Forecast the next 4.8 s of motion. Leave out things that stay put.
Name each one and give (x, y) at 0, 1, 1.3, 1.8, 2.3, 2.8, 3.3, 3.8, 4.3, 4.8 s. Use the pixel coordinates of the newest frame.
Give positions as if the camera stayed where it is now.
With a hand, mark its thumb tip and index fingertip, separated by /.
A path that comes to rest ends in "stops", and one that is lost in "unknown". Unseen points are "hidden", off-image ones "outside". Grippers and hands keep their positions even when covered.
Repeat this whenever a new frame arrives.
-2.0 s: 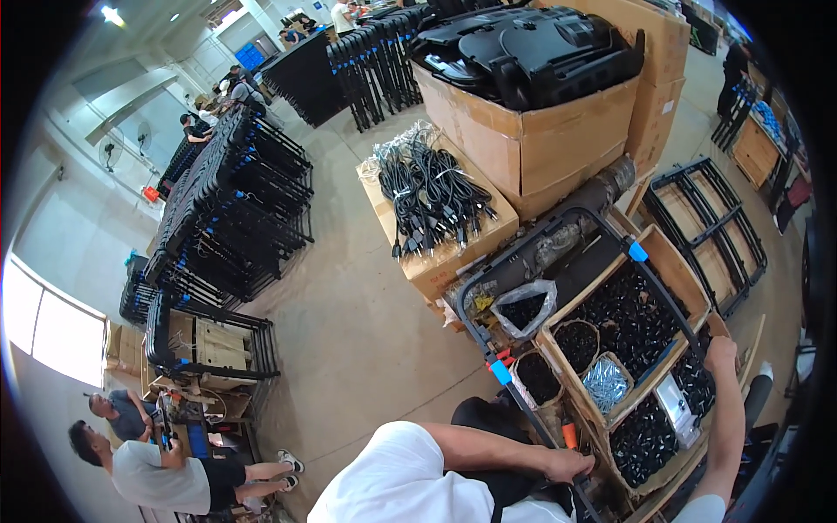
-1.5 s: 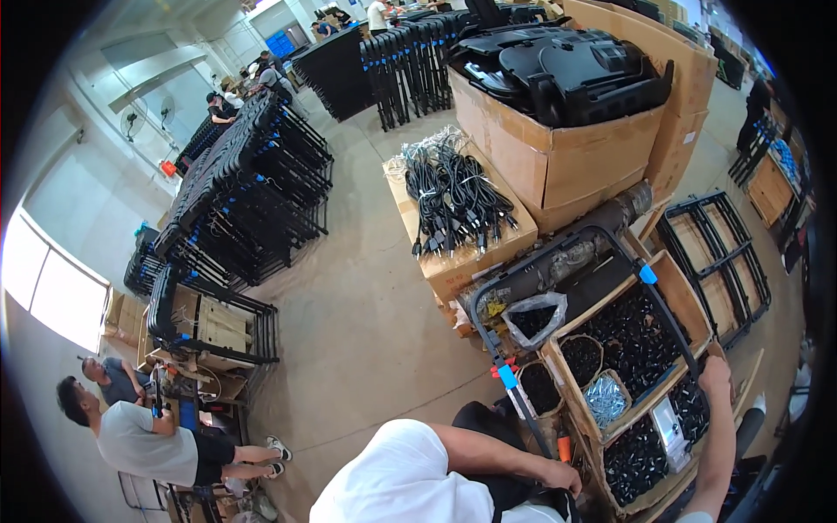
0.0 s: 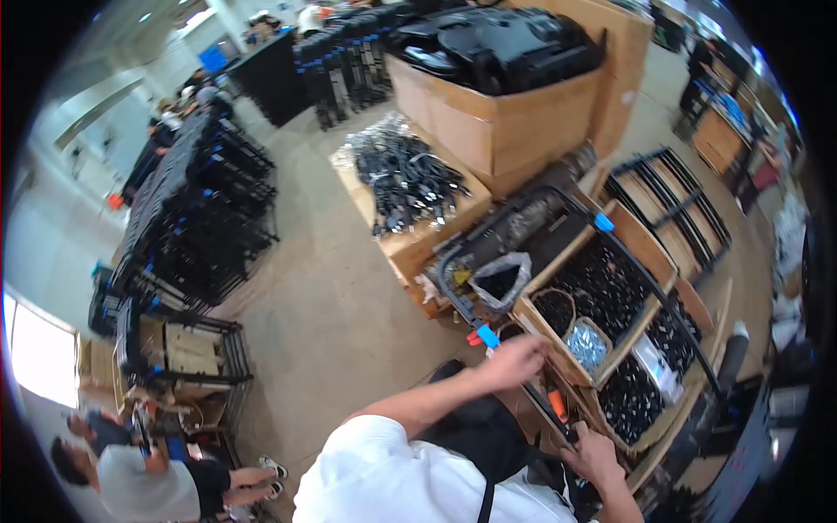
black U-shaped metal frame with blue clips: (579, 320) (590, 330) (591, 334) (595, 349) (588, 336) stops
black power cord: hidden (399, 168) (392, 130) (449, 197) (528, 348) (530, 345) (536, 346) stops
left hand: (541, 359)/(549, 347) (413, 163)/(404, 164) (402, 137)/(403, 149) (451, 214)/(455, 218) (511, 358)/(504, 349) (515, 357)/(504, 347) (518, 357)/(508, 348) (518, 355)/(508, 347) stops
right hand: (573, 444)/(580, 433) (580, 461)/(594, 449) (575, 461)/(590, 467) (578, 446)/(588, 448) (576, 444)/(585, 452) (577, 446)/(588, 452) (577, 442)/(585, 456) (570, 465)/(580, 459) (578, 457)/(580, 461) (577, 382)/(574, 391)

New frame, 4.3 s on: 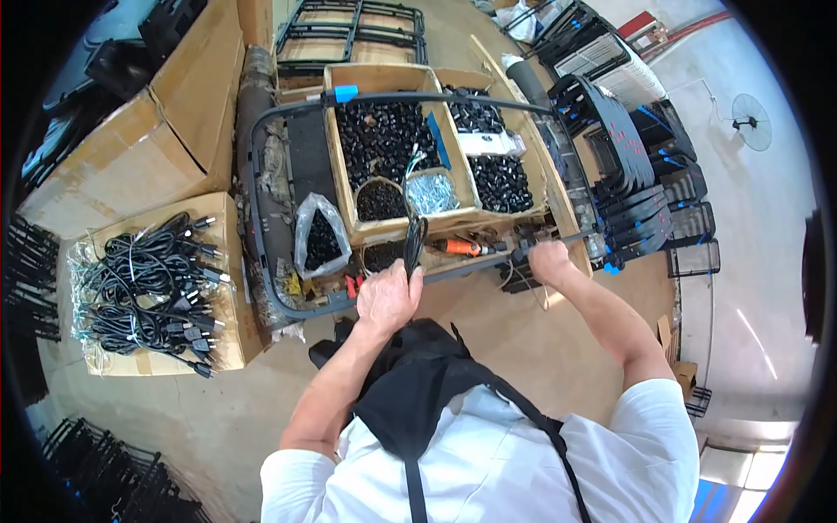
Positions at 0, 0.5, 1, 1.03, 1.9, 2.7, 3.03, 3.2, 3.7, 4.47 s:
black power cord: (413, 246) (422, 247) (425, 293) (429, 294) (456, 339) (382, 362) (358, 355) (361, 349) (361, 347) (349, 345)
left hand: (420, 272)/(403, 278) (423, 276)/(416, 282) (441, 287)/(441, 310) (445, 291)/(444, 313) (400, 309)/(397, 290) (340, 344)/(349, 342) (330, 331)/(334, 325) (329, 323)/(334, 317) (332, 318)/(344, 320) (325, 327)/(337, 326)
right hand: (529, 256)/(533, 255) (474, 226)/(471, 232) (472, 161)/(463, 161) (474, 157)/(465, 157) (477, 339)/(478, 365) (402, 370)/(406, 385) (378, 364)/(382, 368) (374, 358)/(380, 363) (375, 354)/(379, 359) (363, 358)/(365, 366)

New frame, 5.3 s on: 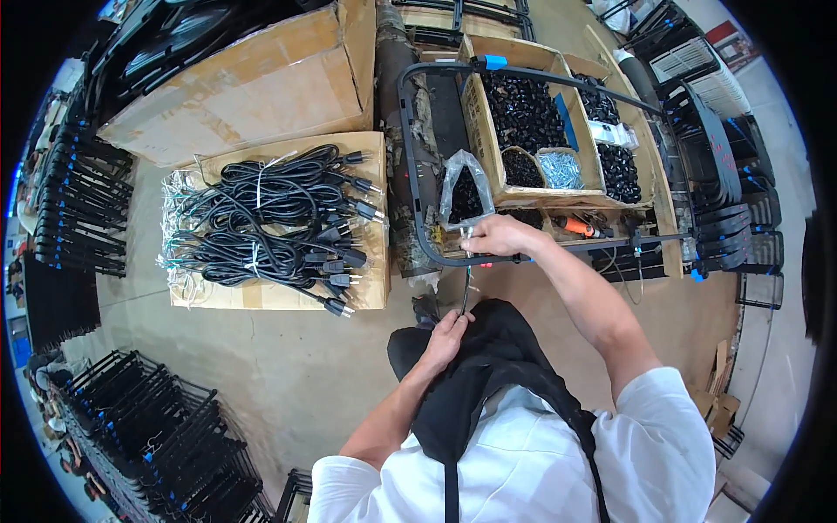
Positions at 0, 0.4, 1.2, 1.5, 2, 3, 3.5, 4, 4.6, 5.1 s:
black power cord: (466, 288) (461, 272) (453, 246) (451, 246) (447, 241) (455, 239) (456, 240) (457, 260) (459, 255) (447, 262)
small black strain relief clip: hidden hidden hidden hidden hidden (453, 195) (492, 224) (462, 270) (464, 272) (448, 278)
left hand: (463, 315)/(472, 320) (459, 310)/(466, 302) (455, 281)/(465, 282) (454, 279)/(462, 278) (458, 272)/(465, 274) (462, 269)/(469, 269) (460, 268)/(465, 273) (456, 266)/(458, 272) (456, 275)/(461, 282) (453, 282)/(455, 281)
right hand: (464, 243)/(468, 244) (492, 182)/(484, 193) (436, 201)/(449, 215) (438, 211)/(453, 222) (428, 203)/(438, 216) (458, 200)/(458, 197) (498, 228)/(491, 225) (468, 265)/(459, 269) (477, 271)/(471, 267) (461, 283)/(458, 273)

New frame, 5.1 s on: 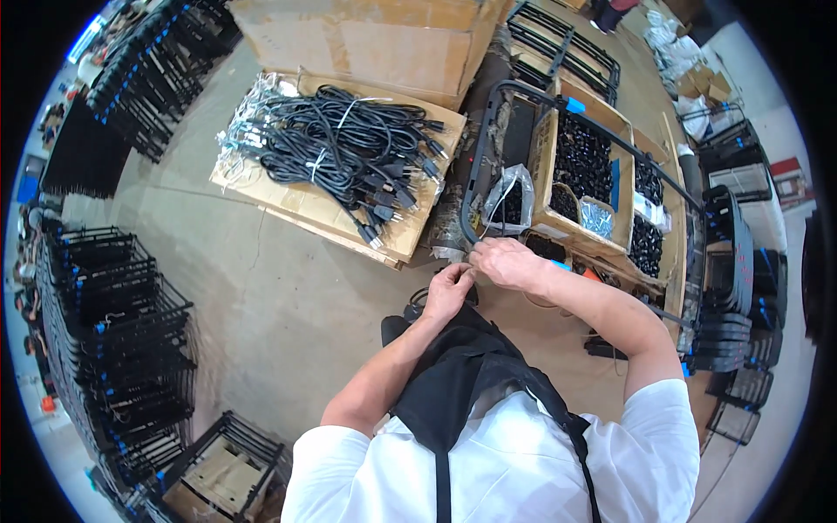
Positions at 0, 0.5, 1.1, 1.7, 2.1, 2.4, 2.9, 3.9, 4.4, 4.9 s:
black power cord: (476, 251) (475, 262) (487, 258) (486, 264) (488, 264) (489, 261) (481, 256) (491, 232) (484, 247) (481, 222)
red-handled pliers: hidden hidden hidden (501, 258) (500, 305) (496, 300) (501, 303) (490, 293) (491, 298) (491, 281)
left hand: (473, 272)/(474, 273) (471, 274)/(475, 275) (467, 273)/(470, 279) (476, 282)/(478, 286) (477, 273)/(482, 280) (474, 271)/(478, 280) (467, 266)/(474, 268) (504, 224)/(488, 222) (506, 223)/(489, 224) (491, 214)/(475, 217)
right hand: (482, 272)/(481, 264) (484, 272)/(480, 263) (478, 281)/(479, 270) (492, 269)/(501, 273) (490, 327)/(503, 304) (488, 327)/(502, 294) (483, 330)/(504, 285) (470, 312)/(494, 277) (472, 316)/(483, 280) (479, 293)/(485, 292)

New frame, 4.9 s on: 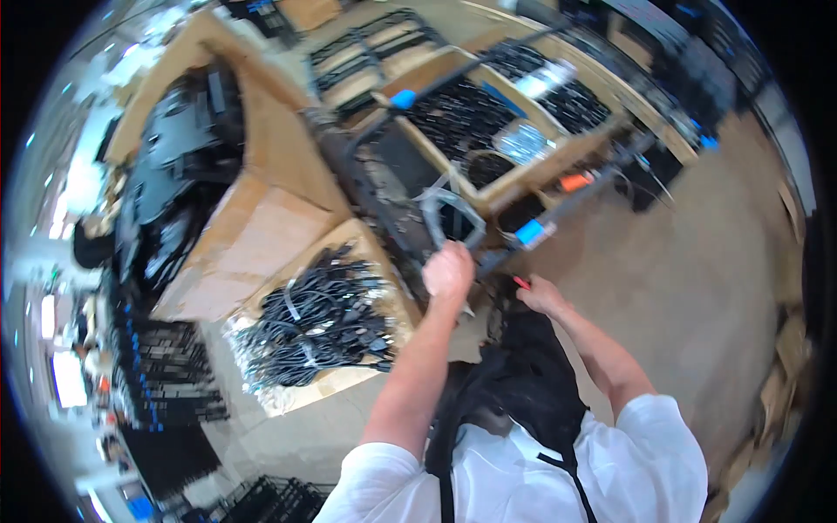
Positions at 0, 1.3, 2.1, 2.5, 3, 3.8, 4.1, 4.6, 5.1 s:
black power cord: (460, 261) (473, 202) stops
red-handled pliers: (519, 281) (516, 260) (516, 260) (516, 260) (516, 260) (516, 260) (516, 260) (516, 260) hidden
black vented plastic cover: hidden (144, 128) (423, 199) (422, 201) (413, 197) stops
orange pneumatic screwdriver: (577, 180) (577, 180) (577, 180) (577, 180) (577, 180) (604, 180) (626, 194) (669, 170) (594, 140)
handful of small black screws: hidden hidden hidden hidden hidden (532, 229) (539, 219) (541, 197) (522, 205)
left hand: (463, 245)/(456, 257) (137, 164)/(154, 167) (455, 277)/(430, 273) (451, 274)/(425, 266) (533, 224)/(543, 218) (539, 224)/(536, 230) (543, 208)/(545, 216) (539, 182)/(546, 189) (503, 191)/(516, 194)
right hand: (522, 295)/(527, 287) (542, 187)/(530, 188) (450, 214)/(447, 201) (475, 198)/(474, 181) (602, 242)/(594, 246) (588, 187)/(588, 192) (612, 204)/(607, 197) (648, 199)/(647, 174) (577, 174)/(564, 142)

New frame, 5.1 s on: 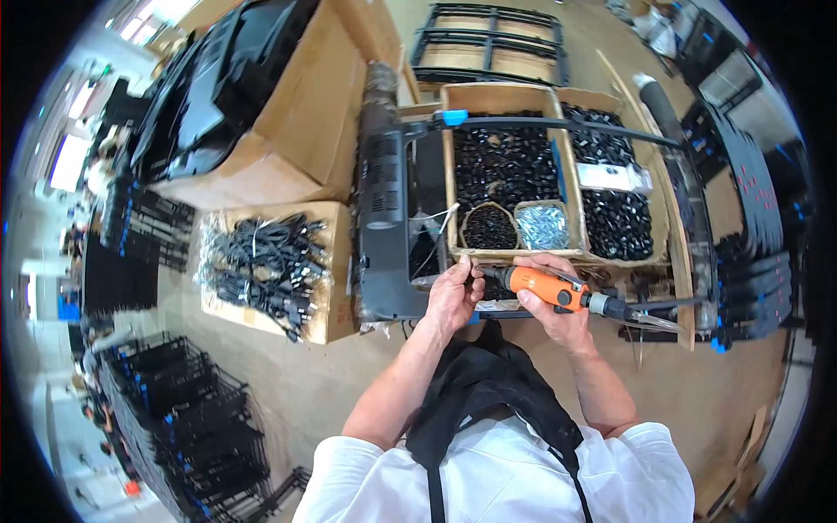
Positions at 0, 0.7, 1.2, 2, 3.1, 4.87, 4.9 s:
orange pneumatic screwdriver: (549, 288) (411, 244) (347, 207) (335, 186) (329, 191) (321, 198) (321, 197)
handful of small black screws: (471, 277) (412, 258) (389, 241) hidden hidden hidden hidden
left hand: (462, 255)/(473, 265) (404, 245)/(414, 253) (381, 235)/(397, 238) (381, 270)/(370, 265) (384, 271)/(374, 269) stops
right hand: (522, 297)/(535, 259) (431, 264)/(439, 224) (380, 227)/(384, 190) (359, 205)/(362, 174) (358, 207)/(357, 179) (354, 211)/(349, 188) (354, 212)/(349, 189)

